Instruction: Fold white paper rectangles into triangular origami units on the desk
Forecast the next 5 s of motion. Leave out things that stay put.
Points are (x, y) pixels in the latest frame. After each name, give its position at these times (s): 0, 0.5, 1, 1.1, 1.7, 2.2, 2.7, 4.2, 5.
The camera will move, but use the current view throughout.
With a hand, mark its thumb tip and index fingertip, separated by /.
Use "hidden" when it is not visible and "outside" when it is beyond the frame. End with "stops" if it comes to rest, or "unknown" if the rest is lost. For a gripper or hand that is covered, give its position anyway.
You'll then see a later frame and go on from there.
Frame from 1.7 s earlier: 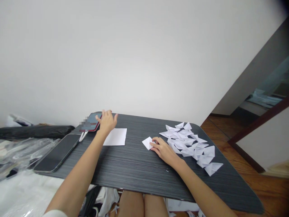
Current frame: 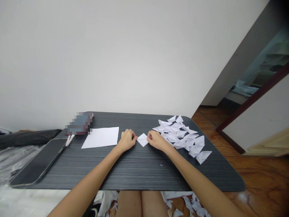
folded white paper origami boat: (143, 140) (144, 141) (145, 140) (145, 140) (144, 139) (143, 134) (143, 140) (142, 140) (144, 130)
left hand: (136, 137)/(135, 139) (139, 140)/(144, 142) (141, 143)/(147, 141) (141, 142)/(146, 142) (140, 139)/(139, 140) (140, 137)/(142, 134) (139, 141)/(141, 142) (140, 143)/(141, 139) (146, 132)/(146, 127)
right hand: (149, 138)/(149, 140) (148, 138)/(146, 137) (150, 140)/(147, 137) (150, 139)/(146, 136) (147, 139)/(146, 134) (147, 134)/(146, 136) (146, 140)/(144, 141) (151, 147)/(146, 144) (145, 129)/(141, 130)

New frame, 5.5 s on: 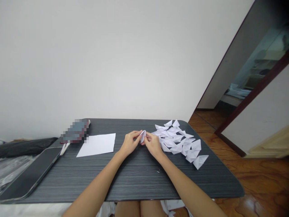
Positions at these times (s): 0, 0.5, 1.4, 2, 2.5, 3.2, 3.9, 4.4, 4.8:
left hand: (141, 136)/(144, 132) (139, 134)/(141, 133) (146, 142)/(145, 144) (147, 141)/(147, 146) (144, 140)/(145, 144) (141, 137)/(141, 138) (139, 139)/(141, 138) (138, 138)/(140, 138) (141, 140)/(144, 139)
right hand: (143, 136)/(140, 131) (145, 135)/(142, 134) (144, 136)/(143, 137) (145, 135)/(143, 139) (144, 138)/(142, 140) (144, 137)/(142, 139) (150, 134)/(147, 134) (147, 140)/(145, 139) (147, 139)/(145, 140)

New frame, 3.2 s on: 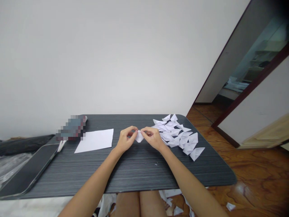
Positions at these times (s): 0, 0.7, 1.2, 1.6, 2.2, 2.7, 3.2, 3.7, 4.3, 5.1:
folded white paper origami boat: (139, 136) (141, 132) (140, 131) (140, 130) (140, 131) (140, 135) (138, 133) (151, 132) (148, 132) (148, 132)
white rectangular paper sheet: (96, 140) (96, 140) (96, 140) (96, 140) (96, 140) (96, 140) (96, 140) (95, 141) (100, 144) (104, 147)
left hand: (138, 132)/(138, 132) (136, 134)/(139, 133) (136, 133)/(137, 133) (138, 135)/(141, 134) (140, 133)/(138, 127) (137, 132)/(139, 137) (134, 129)/(137, 129) (120, 136)/(112, 126) (115, 150)/(117, 140) (122, 151)/(121, 147)
right hand: (141, 132)/(139, 134) (148, 128)/(144, 129) (144, 135)/(143, 134) (144, 134)/(142, 135) (143, 132)/(146, 128) (143, 131)/(141, 132) (144, 130)/(143, 134) (161, 131)/(156, 129) (136, 142)/(132, 139) (123, 145)/(121, 136)

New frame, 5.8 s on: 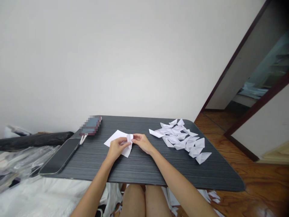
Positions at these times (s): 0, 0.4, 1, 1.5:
folded white paper origami boat: (156, 133) (156, 133) (155, 132) (150, 135)
white rectangular paper sheet: (119, 140) (114, 123) (141, 120) (135, 129)
white rectangular paper sheet: (123, 148) (119, 142) (111, 140) (111, 140)
left hand: (130, 143)/(129, 141) (112, 130)/(112, 134) (135, 122)/(136, 124) (144, 135)/(146, 130)
right hand: (132, 141)/(130, 137) (127, 139)/(126, 134) (154, 133)/(154, 131) (154, 137)/(151, 137)

